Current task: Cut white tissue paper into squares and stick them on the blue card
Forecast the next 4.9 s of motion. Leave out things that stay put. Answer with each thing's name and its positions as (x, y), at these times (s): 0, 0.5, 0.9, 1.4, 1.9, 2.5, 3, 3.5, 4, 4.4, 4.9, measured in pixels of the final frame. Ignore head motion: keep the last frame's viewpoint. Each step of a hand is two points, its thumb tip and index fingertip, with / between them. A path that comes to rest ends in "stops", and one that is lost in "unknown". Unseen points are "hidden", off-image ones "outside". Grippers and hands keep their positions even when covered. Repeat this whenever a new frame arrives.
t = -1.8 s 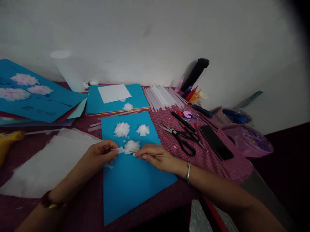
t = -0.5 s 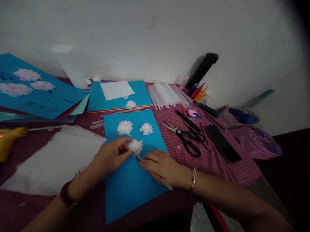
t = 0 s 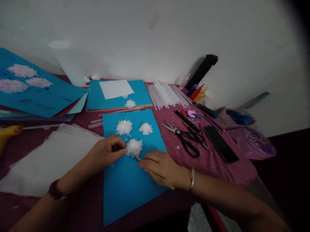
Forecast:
wooden craft stick: (155, 173) (149, 180) (147, 181) (141, 183) (157, 166) (161, 140) (154, 157) (157, 161) (156, 152) stops
left hand: (126, 150)/(123, 151) (124, 151)/(123, 154) (126, 159)/(119, 157) (124, 161)/(119, 157) (124, 159)/(122, 160) (122, 152)/(124, 144) (117, 151)/(128, 144) (121, 152)/(128, 145) (131, 146)/(129, 148) (122, 116)/(119, 119) (131, 105)/(134, 104)
right hand: (145, 170)/(139, 167) (142, 175)/(138, 171) (141, 175)/(138, 171) (138, 174)/(135, 169) (157, 170)/(148, 168) (157, 138)/(150, 142) (145, 158)/(138, 162) (147, 159)/(141, 161) (149, 152)/(142, 156) (149, 154)/(140, 156) (135, 158)/(136, 164)

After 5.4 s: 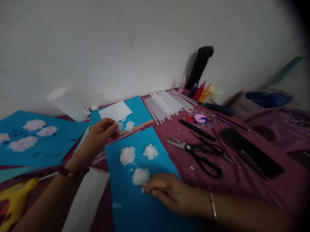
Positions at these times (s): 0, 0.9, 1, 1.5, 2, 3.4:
wooden craft stick: (162, 189) (164, 185) (167, 184) (165, 199) (162, 212) (150, 230)
small white tissue square: (119, 127) (140, 191) (141, 189) (139, 195) (136, 194) (138, 188)
left hand: (120, 127)/(118, 130) (136, 191)/(136, 187) (136, 189)/(136, 186) (137, 187)/(137, 186) (131, 208)/(137, 209) (128, 231)/(140, 216)
right hand: (154, 194)/(147, 198) (155, 189)/(153, 195) (157, 190)/(153, 194) (154, 201)/(147, 204) (154, 214)/(148, 212) (146, 221)/(143, 215)

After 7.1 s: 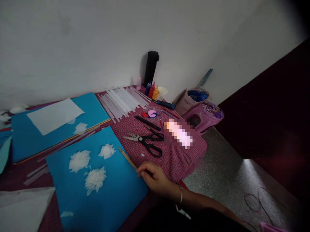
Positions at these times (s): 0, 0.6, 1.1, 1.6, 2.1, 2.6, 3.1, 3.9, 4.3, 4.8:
wooden craft stick: (133, 164) (131, 167) (126, 154) (122, 183) (116, 176) (122, 168) (106, 215) (113, 191) (116, 197) (113, 208)
small white tissue square: (72, 121) (72, 121) (72, 121) (72, 121) (72, 121) (55, 122) (67, 176) (91, 195) (94, 186) (93, 186)
right hand: (142, 172)/(137, 175) (140, 174)/(135, 176) (133, 163)/(122, 152) (116, 182)/(114, 184) (116, 188)/(116, 185) (113, 184)/(115, 182) (98, 223)/(92, 218) (106, 196)/(100, 198) (107, 202)/(101, 207) (102, 208)/(98, 210)

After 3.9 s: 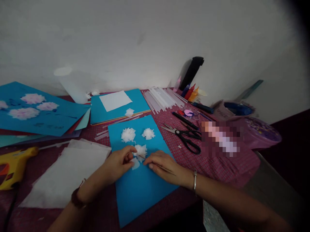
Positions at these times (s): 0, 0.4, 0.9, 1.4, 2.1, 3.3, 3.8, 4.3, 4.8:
wooden craft stick: (157, 165) (161, 169) (156, 180) (161, 165) (154, 182) (153, 176) (159, 165) (156, 173) (158, 171)
small white tissue square: (135, 164) (137, 158) (137, 157) (132, 165) (138, 162) hidden hidden (126, 155) (129, 164)
left hand: (134, 163)/(137, 155) (134, 156)/(136, 152) (135, 157)/(138, 151) (132, 161)/(137, 152) (134, 156)/(141, 148) (125, 156)/(127, 159) (131, 163)/(133, 161) (120, 158)/(120, 157) (128, 162)/(129, 163)
right hand: (151, 166)/(145, 167) (154, 170)/(147, 173) (146, 175)/(142, 177) (154, 163)/(149, 167) (147, 178)/(142, 180) (144, 178)/(140, 174) (151, 165)/(147, 163) (147, 173)/(144, 171) (149, 170)/(145, 168)

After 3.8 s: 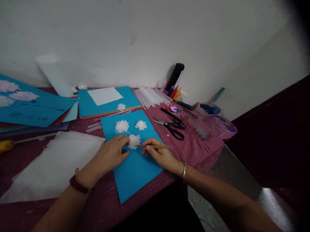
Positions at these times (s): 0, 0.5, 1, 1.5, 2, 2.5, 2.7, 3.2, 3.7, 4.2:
wooden craft stick: (153, 146) (151, 153) (152, 152) (155, 145) (153, 143) (151, 152) (146, 156) (141, 167) (134, 166) (138, 166)
small white tissue square: hidden (121, 143) (124, 152) (126, 152) (128, 153) (132, 147) (133, 147) (131, 147) (132, 146) hidden
left hand: (127, 149)/(129, 148) (116, 145)/(116, 144) (124, 149)/(124, 150) (126, 149)/(125, 149) (128, 149)/(129, 151) (131, 144)/(130, 143) (131, 143)/(131, 143) (127, 140)/(126, 141) (127, 143)/(126, 143) (123, 162)/(127, 157)
right hand: (146, 147)/(143, 146) (143, 154)/(140, 153) (144, 152)/(141, 152) (147, 145)/(144, 147) (146, 144)/(142, 143) (144, 154)/(138, 152) (140, 155)/(135, 154) (138, 164)/(135, 161) (133, 161)/(131, 159) (136, 163)/(131, 157)

